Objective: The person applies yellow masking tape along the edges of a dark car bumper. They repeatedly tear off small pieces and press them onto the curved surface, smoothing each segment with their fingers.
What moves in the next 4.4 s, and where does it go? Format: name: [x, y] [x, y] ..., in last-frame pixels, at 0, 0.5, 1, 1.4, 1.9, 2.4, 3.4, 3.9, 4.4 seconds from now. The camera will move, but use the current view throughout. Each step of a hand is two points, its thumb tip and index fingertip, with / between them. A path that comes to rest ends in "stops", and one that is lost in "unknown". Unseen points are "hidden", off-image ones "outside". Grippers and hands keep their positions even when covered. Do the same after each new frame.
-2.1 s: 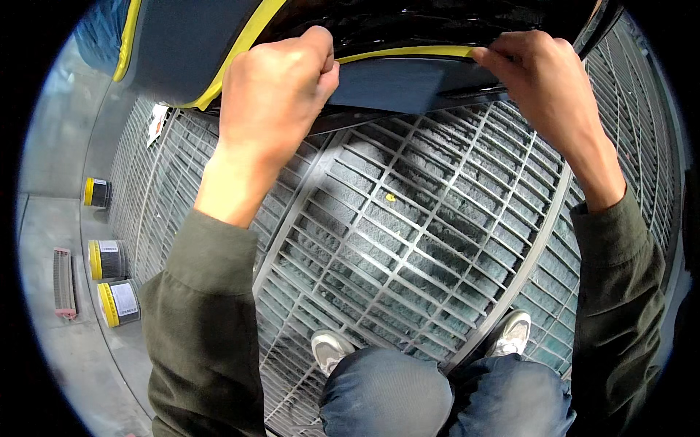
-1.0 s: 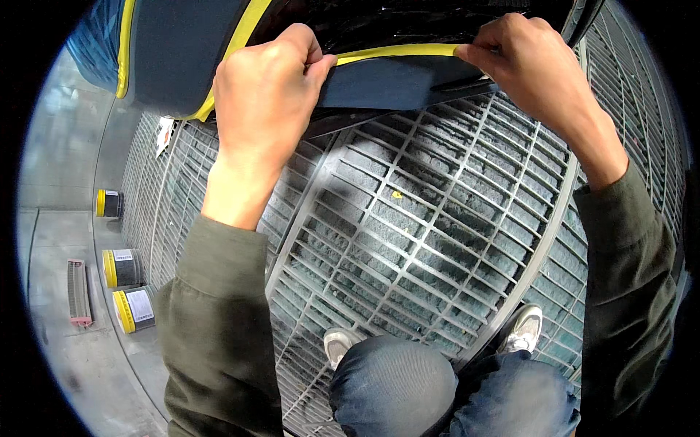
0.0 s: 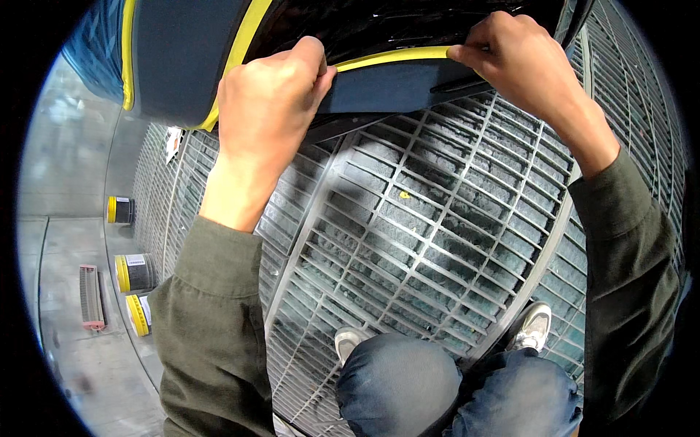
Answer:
roll of yellow masking tape: hidden hidden hidden hidden hidden [500, 80] [530, 77] [541, 76] [536, 72]
long strip of yellow masking tape: [383, 57] [390, 56] [397, 56] [392, 55] [395, 56] [416, 65] [427, 53] [443, 53] [446, 53]
left hand: [333, 69]/[312, 66] [345, 64]/[329, 67] [363, 62]/[346, 61] [333, 72]/[320, 71] [353, 65]/[336, 66] [364, 62]/[353, 59] [387, 60]/[374, 57] [408, 57]/[398, 53] [408, 57]/[402, 55]
right hand: [456, 47]/[475, 45] [455, 56]/[473, 55] [457, 59]/[473, 64] [455, 57]/[472, 61] [458, 58]/[477, 64] [504, 76]/[489, 77] [516, 61]/[523, 59] [521, 63]/[528, 63] [516, 58]/[523, 62]

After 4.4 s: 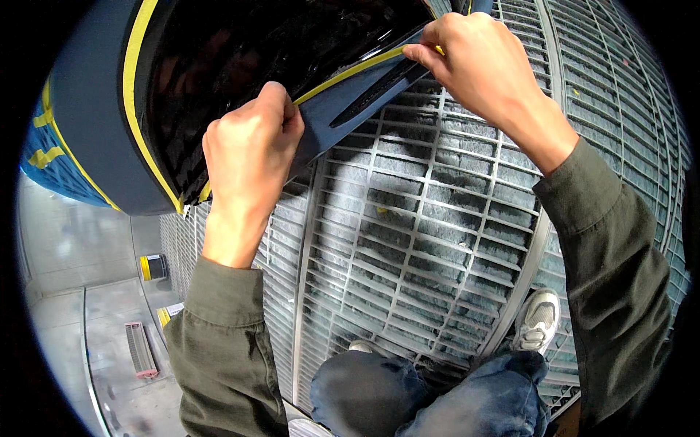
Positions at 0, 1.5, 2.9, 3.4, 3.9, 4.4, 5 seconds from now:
roll of yellow masking tape: [442, 50] [465, 51] hidden [473, 38] [523, 47] [491, 27] [492, 25]
long strip of yellow masking tape: [323, 87] [370, 66] [410, 51] [404, 40] [412, 42] [408, 43] [413, 34]
left hand: [290, 110]/[278, 117] [340, 82]/[327, 82] [384, 54]/[376, 55] [385, 52]/[375, 53] [391, 50]/[381, 51] [389, 52]/[377, 55] [397, 45]/[388, 46]
right hand: [408, 48]/[426, 45] [439, 48]/[454, 45] [451, 61]/[463, 55] [445, 31]/[458, 30] [523, 40]/[510, 31] [445, 48]/[459, 49] [439, 37]/[453, 41]

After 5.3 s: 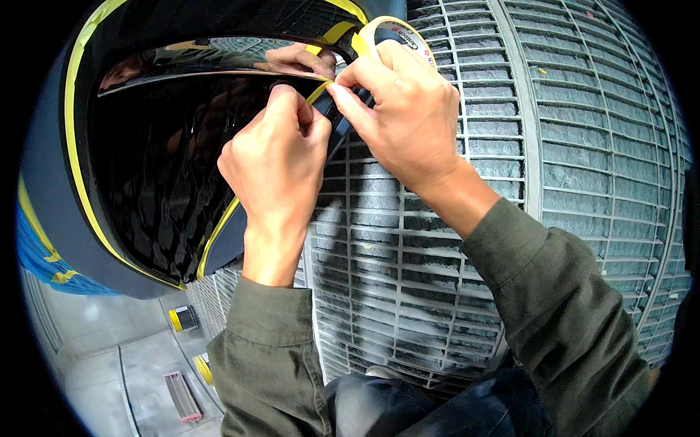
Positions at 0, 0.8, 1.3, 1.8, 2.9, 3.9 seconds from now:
roll of yellow masking tape: [396, 47] [419, 47] [453, 193] [420, 104] [395, 49] [452, 194]
long strip of yellow masking tape: [316, 94] [236, 203] [297, 108] [292, 109] [310, 96] [272, 149]
left hand: [311, 110]/[299, 118] [328, 91]/[318, 95] [295, 106]/[280, 121] [300, 109]/[284, 123] [323, 98]/[307, 112] [333, 142]/[312, 129]
right hand: [338, 86]/[353, 83] [366, 89]/[370, 66] [420, 233]/[423, 218] [365, 150]/[381, 130] [339, 90]/[347, 80] [424, 220]/[421, 209]

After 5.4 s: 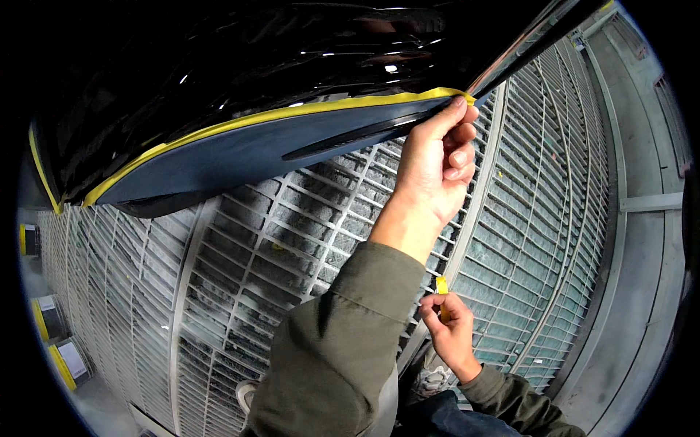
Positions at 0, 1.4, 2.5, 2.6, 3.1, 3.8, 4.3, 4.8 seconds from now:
roll of yellow masking tape: [442, 295] [442, 304] [422, 314] [420, 311] [421, 306] [440, 306] [437, 306] [450, 251]
long strip of yellow masking tape: [273, 114] [289, 109] [368, 105] [368, 105] [418, 76] [348, 69] [299, 70] [341, 56]
left hand: [457, 97]/[469, 112] [452, 100]/[458, 121] [306, 130]/[291, 158] [321, 126]/[296, 141] [416, 85]/[429, 85] [415, 83]/[422, 92] [254, 115]/[258, 112] [388, 78]/[365, 81]
right hand: [425, 306]/[425, 305] [424, 316]/[423, 312] [409, 323]/[407, 319] [408, 322]/[406, 319] [411, 316]/[408, 311] [428, 313]/[427, 308] [426, 312]/[425, 310] [432, 264]/[434, 257]

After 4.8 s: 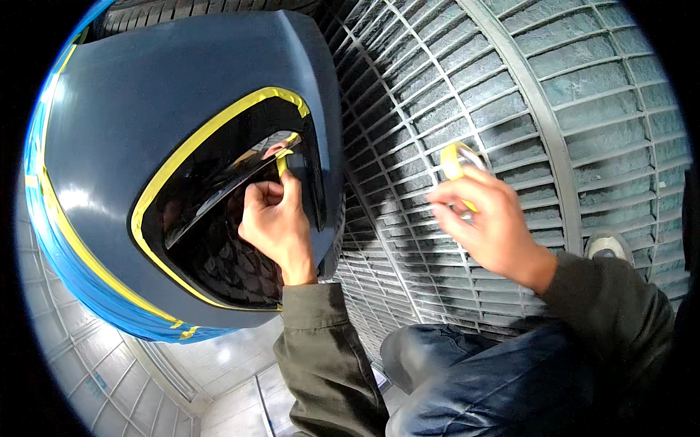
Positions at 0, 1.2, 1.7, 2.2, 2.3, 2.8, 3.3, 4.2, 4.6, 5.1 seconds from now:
roll of yellow masking tape: [465, 173] [311, 56] [488, 230] [445, 252] [447, 246] [454, 264] [443, 266] [427, 253] [437, 266] [451, 280]
long strip of yellow masking tape: [282, 167] [290, 236] [291, 241] [285, 269] stops
small scrap of yellow tape: hidden [271, 119] [456, 238] [425, 234] [424, 230] hidden hidden hidden hidden hidden
left hand: [285, 172]/[282, 193] [291, 154]/[288, 169] [298, 156]/[296, 179] [412, 242]/[413, 225] [409, 243]/[412, 234] [429, 272]/[427, 262] [428, 267]/[427, 262] [375, 261]/[389, 248] [309, 231]/[308, 195] [300, 243]/[296, 194]
right hand: [439, 212]/[438, 202] [298, 119]/[309, 97] [467, 245]/[470, 241] [431, 243]/[432, 242] [428, 247]/[431, 243] [439, 265]/[450, 263] [424, 262]/[442, 255] [414, 244]/[427, 242] [422, 255]/[438, 257] [435, 269]/[451, 272]

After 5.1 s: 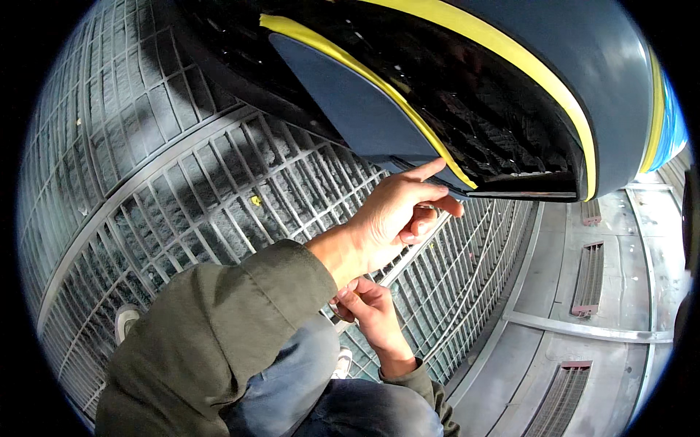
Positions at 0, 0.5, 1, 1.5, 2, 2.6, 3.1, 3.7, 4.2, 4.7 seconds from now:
roll of yellow masking tape: [343, 306] [339, 304] [338, 291] [341, 294] [345, 295] [343, 292] [341, 301] [358, 288] [414, 281] [415, 284]
left hand: [442, 187]/[442, 163] [430, 185]/[435, 149] [386, 161]/[415, 117] [315, 118]/[374, 81] [230, 72]/[304, 44] [319, 192]/[322, 193] [362, 282]/[367, 271] [356, 273]/[348, 266] [378, 274]/[378, 269] [413, 275]/[410, 268]
right hand: [340, 287]/[333, 297] [338, 290]/[332, 298] [340, 291]/[335, 298] [341, 291]/[336, 299] [345, 293]/[341, 297] [360, 280]/[352, 286] [371, 273]/[354, 275] [361, 270]/[352, 262] [427, 288]/[433, 258] [412, 296]/[422, 261]

